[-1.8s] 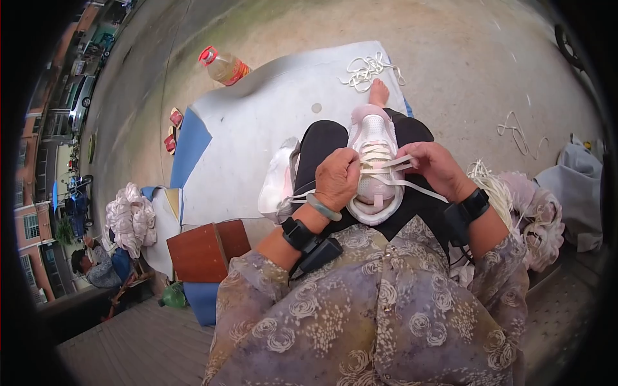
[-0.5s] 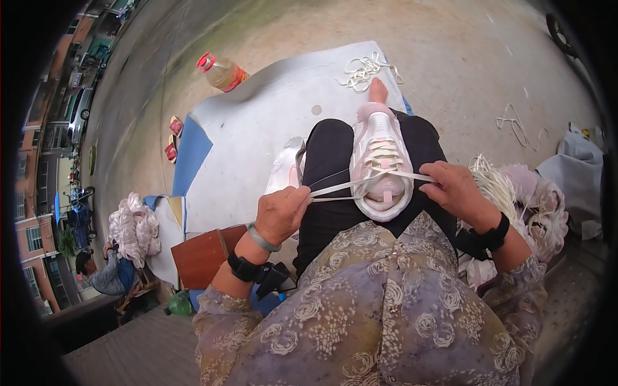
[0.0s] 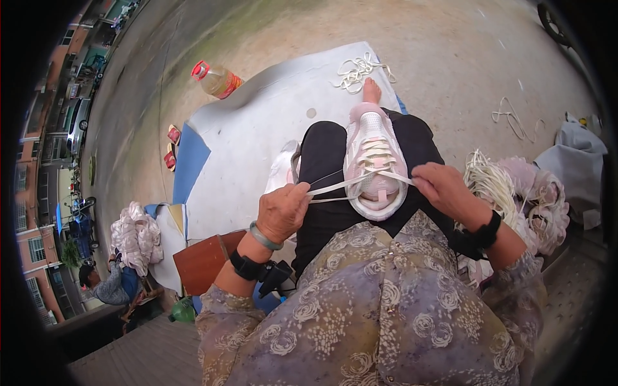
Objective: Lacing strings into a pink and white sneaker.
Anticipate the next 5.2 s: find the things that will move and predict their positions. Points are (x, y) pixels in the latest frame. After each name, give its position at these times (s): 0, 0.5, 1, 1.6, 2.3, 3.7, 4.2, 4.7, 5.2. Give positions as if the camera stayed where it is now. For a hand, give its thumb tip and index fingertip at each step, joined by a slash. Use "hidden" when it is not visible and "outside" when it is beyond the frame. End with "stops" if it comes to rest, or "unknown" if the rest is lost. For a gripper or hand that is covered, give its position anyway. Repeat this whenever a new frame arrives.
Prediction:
white shoelace: (376, 167) (376, 167) (376, 168) (376, 168) (374, 168) (376, 166) (375, 167) (380, 166) (382, 155)
left hand: (307, 196)/(307, 189) (317, 199)/(315, 187) (301, 202)/(298, 198) (264, 208)/(264, 205) (250, 204)/(246, 204) (343, 178)/(347, 177) (344, 180)/(346, 179) (350, 177)/(351, 176) (358, 165)/(358, 165)
right hand: (417, 185)/(417, 177) (398, 162)/(403, 163) (408, 187)/(413, 169) (486, 182)/(484, 178) (493, 166)/(499, 172) (407, 164)/(408, 169) (406, 169)/(411, 166) (404, 178)/(413, 179) (376, 183)/(372, 189)

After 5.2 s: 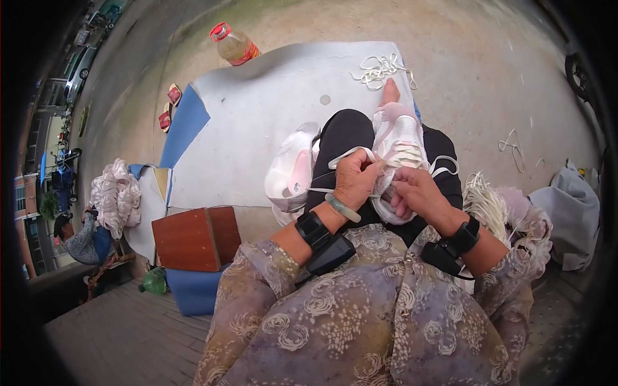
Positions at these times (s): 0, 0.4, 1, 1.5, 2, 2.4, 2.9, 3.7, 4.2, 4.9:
pink and white sneaker upper: (293, 170) (293, 170) (293, 170) (293, 170) (293, 170) (293, 170) (293, 170) (293, 170) (312, 127) (385, 170)
left hand: (380, 163)/(380, 163) (384, 162)/(384, 162) (383, 162)/(383, 162) (368, 162)/(365, 154) (407, 186)/(410, 182) (409, 184)/(410, 188) (319, 208)/(317, 214) (272, 181)/(266, 183) (259, 109)/(245, 106) (380, 240)/(402, 211)
right hand: (396, 185)/(391, 190) (397, 181)/(389, 186) (397, 186)/(399, 194) (451, 221)/(455, 224) (428, 171)/(427, 187) (416, 186)/(423, 187) (442, 177)/(437, 180) (446, 187)/(443, 182) (416, 196)/(427, 167) (415, 189)/(424, 170)

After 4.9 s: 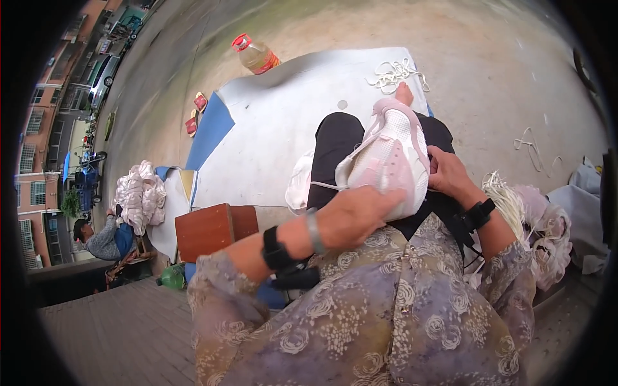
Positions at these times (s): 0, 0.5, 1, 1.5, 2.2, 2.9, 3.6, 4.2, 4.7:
pink and white sneaker upper: (388, 159) (396, 146) (392, 159) (395, 156) (402, 154) stops
white shoelace: hidden hidden hidden hidden hidden (537, 281) (515, 246) (459, 181) (439, 167)
left hand: (381, 222)/(400, 191) (411, 211)/(412, 200) (369, 170)/(359, 165) (368, 171)/(365, 158) (359, 152)/(354, 155) (361, 133)/(355, 134) (364, 129)/(360, 129) (431, 200)/(441, 189) (386, 160)/(387, 164)
right hand: (420, 178)/(429, 161) (423, 193)/(428, 169) (413, 189)/(425, 171) (411, 187)/(413, 167) (506, 257)/(507, 262) (542, 296)/(535, 300) unknown

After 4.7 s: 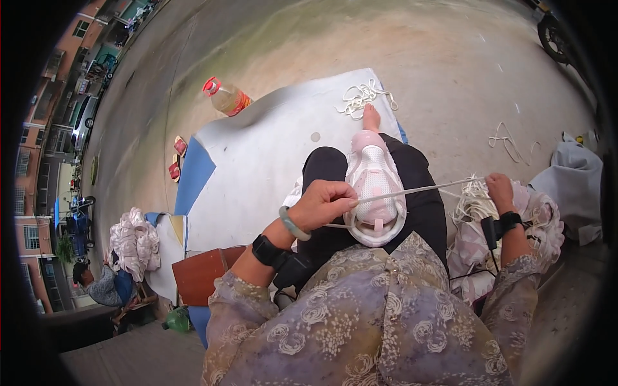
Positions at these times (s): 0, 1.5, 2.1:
white shoelace: (410, 191) (378, 173) (379, 174)
left hand: (356, 203)/(357, 205) (371, 176)/(366, 172) (371, 178)/(366, 174)
right hand: (485, 182)/(486, 180) (392, 173)/(390, 173) (393, 173)/(396, 173)

